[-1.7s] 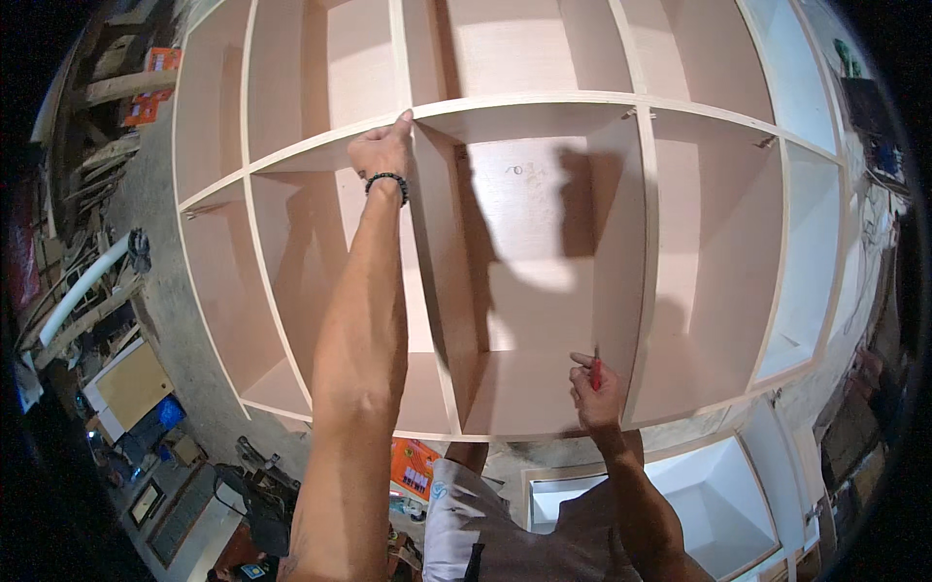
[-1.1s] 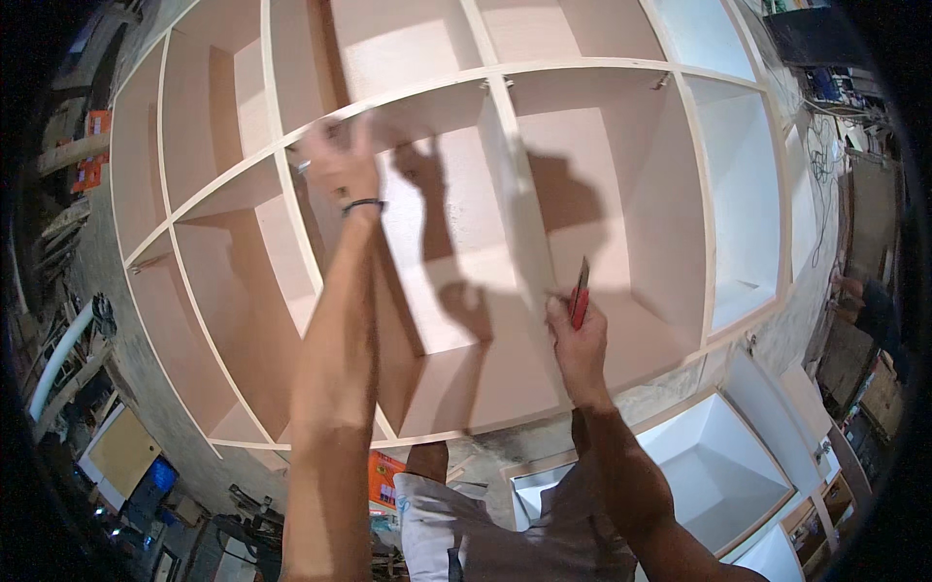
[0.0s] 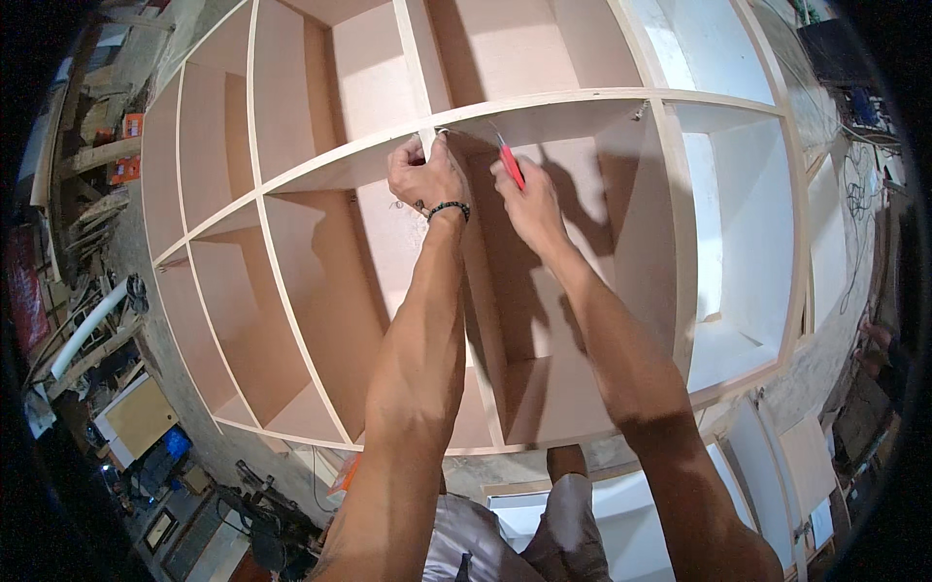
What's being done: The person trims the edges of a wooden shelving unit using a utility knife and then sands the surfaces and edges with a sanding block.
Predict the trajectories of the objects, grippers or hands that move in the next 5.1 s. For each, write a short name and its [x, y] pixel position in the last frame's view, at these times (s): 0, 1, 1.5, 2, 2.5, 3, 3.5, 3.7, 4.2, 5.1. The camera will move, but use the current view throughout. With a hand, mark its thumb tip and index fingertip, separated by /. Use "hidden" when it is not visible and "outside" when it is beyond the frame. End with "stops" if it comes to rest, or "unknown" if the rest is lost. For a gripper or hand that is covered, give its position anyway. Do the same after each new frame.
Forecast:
red utility knife: [511, 164] [487, 133] [471, 140] [466, 137] [451, 141] [458, 138] [462, 148] [463, 154] [484, 140] [452, 143]
left hand: [440, 135]/[422, 143] [425, 140]/[419, 143] [407, 138]/[413, 142] [407, 139]/[419, 139] [385, 139]/[409, 141] [310, 248]/[328, 231] [432, 111]/[419, 126] [438, 125]/[412, 131] [433, 133]/[410, 141] [430, 140]/[413, 154]
right hand: [500, 175]/[500, 168] [470, 139]/[483, 136] [477, 147]/[484, 131] [466, 146]/[475, 155] [454, 147]/[461, 155] [457, 137]/[476, 138] [459, 152]/[476, 150] [460, 157]/[477, 154] [491, 150]/[493, 138] [468, 154]/[452, 135]

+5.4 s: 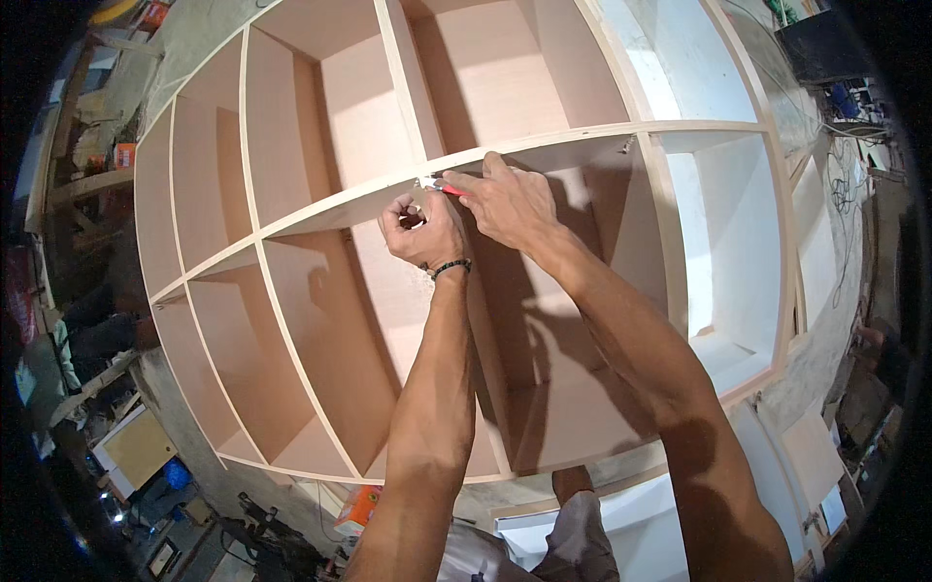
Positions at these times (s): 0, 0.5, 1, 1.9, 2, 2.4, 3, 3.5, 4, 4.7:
red utility knife: [449, 188] [445, 188] [463, 187] [450, 195] [451, 196] [493, 170] [408, 152] [409, 159] [476, 116] [545, 239]
right hand: [465, 201]/[452, 178] [466, 201]/[449, 180] [479, 207]/[453, 183] [465, 210]/[455, 187] [466, 212]/[456, 189] [490, 184]/[493, 159] [429, 176]/[433, 156] [429, 173]/[432, 159] [474, 135]/[483, 132] [526, 250]/[532, 248]

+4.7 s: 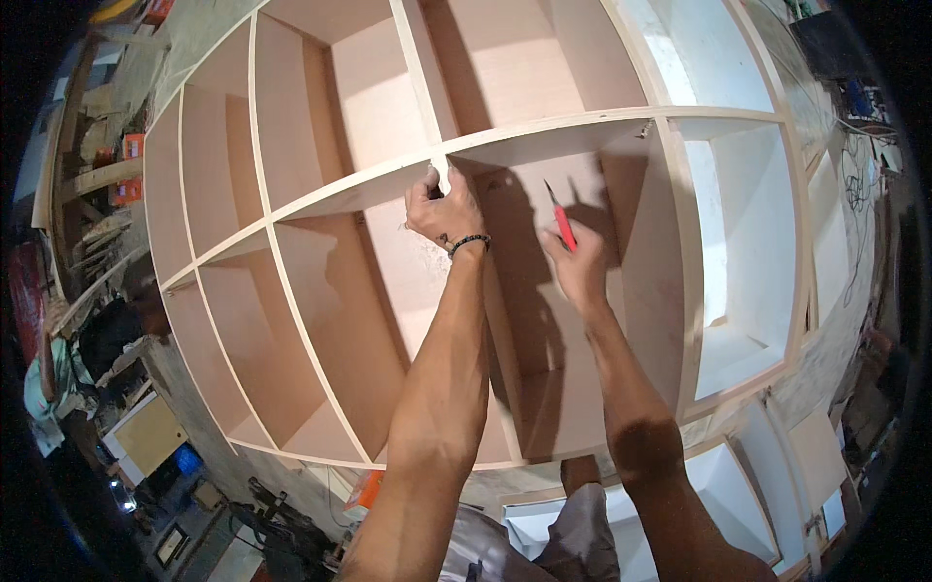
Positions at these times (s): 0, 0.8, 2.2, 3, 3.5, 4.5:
red utility knife: [562, 223] [466, 137] [621, 456] [652, 512] [683, 500] [670, 485]
left hand: [452, 171]/[432, 172] [464, 174]/[449, 176] [427, 171]/[418, 194] [426, 164]/[418, 183] [410, 160]/[410, 168] [460, 159]/[441, 168]
right hand: [543, 233]/[549, 232] [454, 160]/[469, 174] [605, 461]/[600, 456] [639, 517]/[632, 515] [670, 502]/[661, 507] [657, 490]/[651, 491]

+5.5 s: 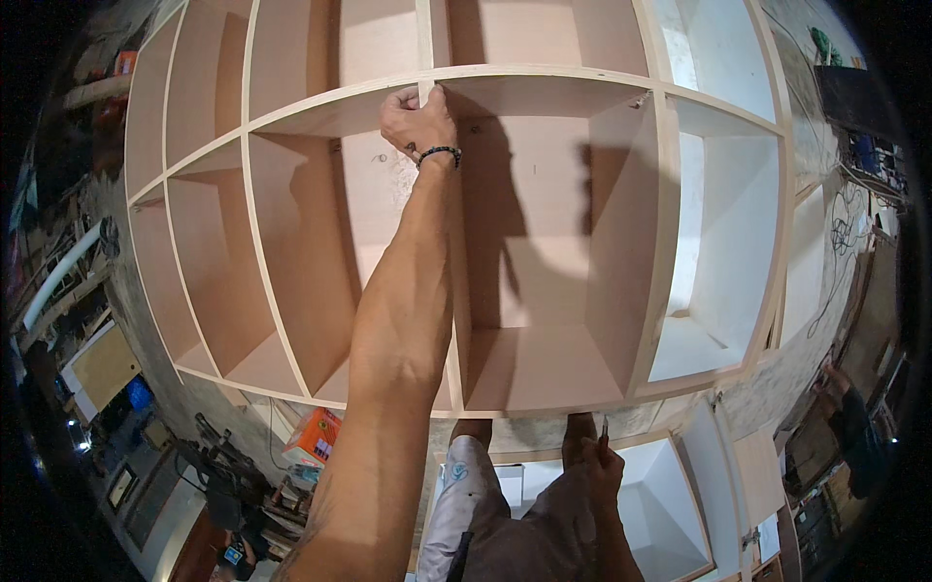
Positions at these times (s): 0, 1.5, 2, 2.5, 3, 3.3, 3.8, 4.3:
red utility knife: [603, 444] [598, 437] [599, 435] [565, 221] [467, 123] [465, 99] stops
left hand: [439, 86]/[420, 96] [431, 88]/[410, 98] [429, 88]/[414, 96] [368, 98]/[392, 101] [346, 100]/[375, 99] [344, 102]/[370, 101] [350, 101]/[374, 100] [353, 103]/[381, 100]
right hand: [587, 445]/[582, 444] [582, 437]/[576, 440] [584, 439]/[578, 437] [566, 248]/[561, 237] [474, 143]/[470, 140] [474, 106]/[467, 94] stops

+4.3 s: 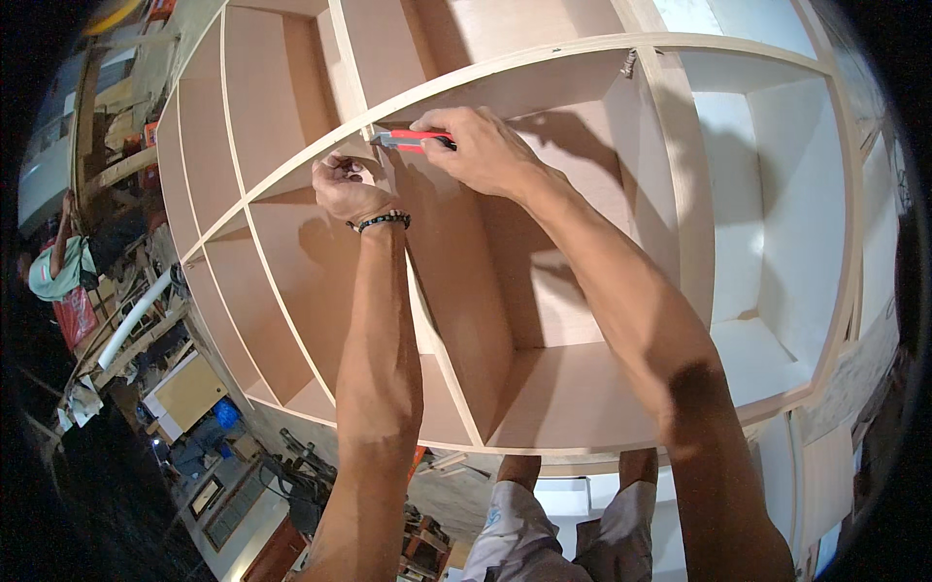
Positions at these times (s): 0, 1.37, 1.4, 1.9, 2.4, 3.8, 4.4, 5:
red utility knife: [411, 138] [405, 139] [411, 136] [542, 269] [592, 386] [701, 417] [718, 424] [749, 164]
left hand: [314, 164]/[342, 152] [311, 166]/[342, 151] [312, 164]/[343, 150] [339, 137]/[346, 140] [372, 112]/[372, 121] [573, 140]/[517, 122] [640, 65]/[620, 70] [636, 60]/[617, 69]
right hand: [431, 140]/[424, 125] [425, 145]/[421, 132] [427, 143]/[423, 129] [566, 284]/[558, 261] [601, 404]/[599, 384] [702, 441]/[697, 414] [715, 446]/[715, 418] [759, 193]/[740, 190]

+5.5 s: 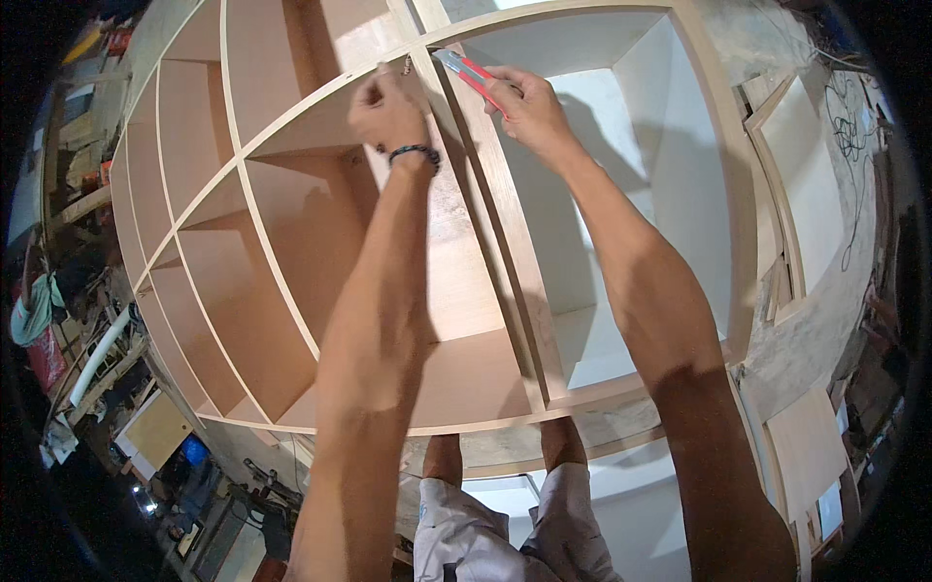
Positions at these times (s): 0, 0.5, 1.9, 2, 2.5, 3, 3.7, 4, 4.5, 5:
red utility knife: [473, 77] [463, 75] [458, 65] [457, 74] [470, 89] [517, 86] [457, 63] [446, 64] [432, 68] [433, 72]
left hand: [390, 64]/[390, 74] [346, 77]/[339, 69] [349, 80]/[344, 71] [348, 79]/[344, 72] [382, 74]/[368, 70] [423, 61]/[411, 66] [436, 71]/[406, 80] [431, 79]/[401, 86] [422, 85]/[392, 88] [421, 85]/[392, 91]
right hand: [487, 81]/[479, 78] [482, 77]/[472, 69] [471, 77]/[465, 66] [473, 75]/[466, 65] [485, 91]/[472, 79] [530, 100]/[522, 83] [472, 74]/[460, 56] [462, 72]/[451, 60] [452, 81]/[442, 71] [456, 90]/[445, 72]

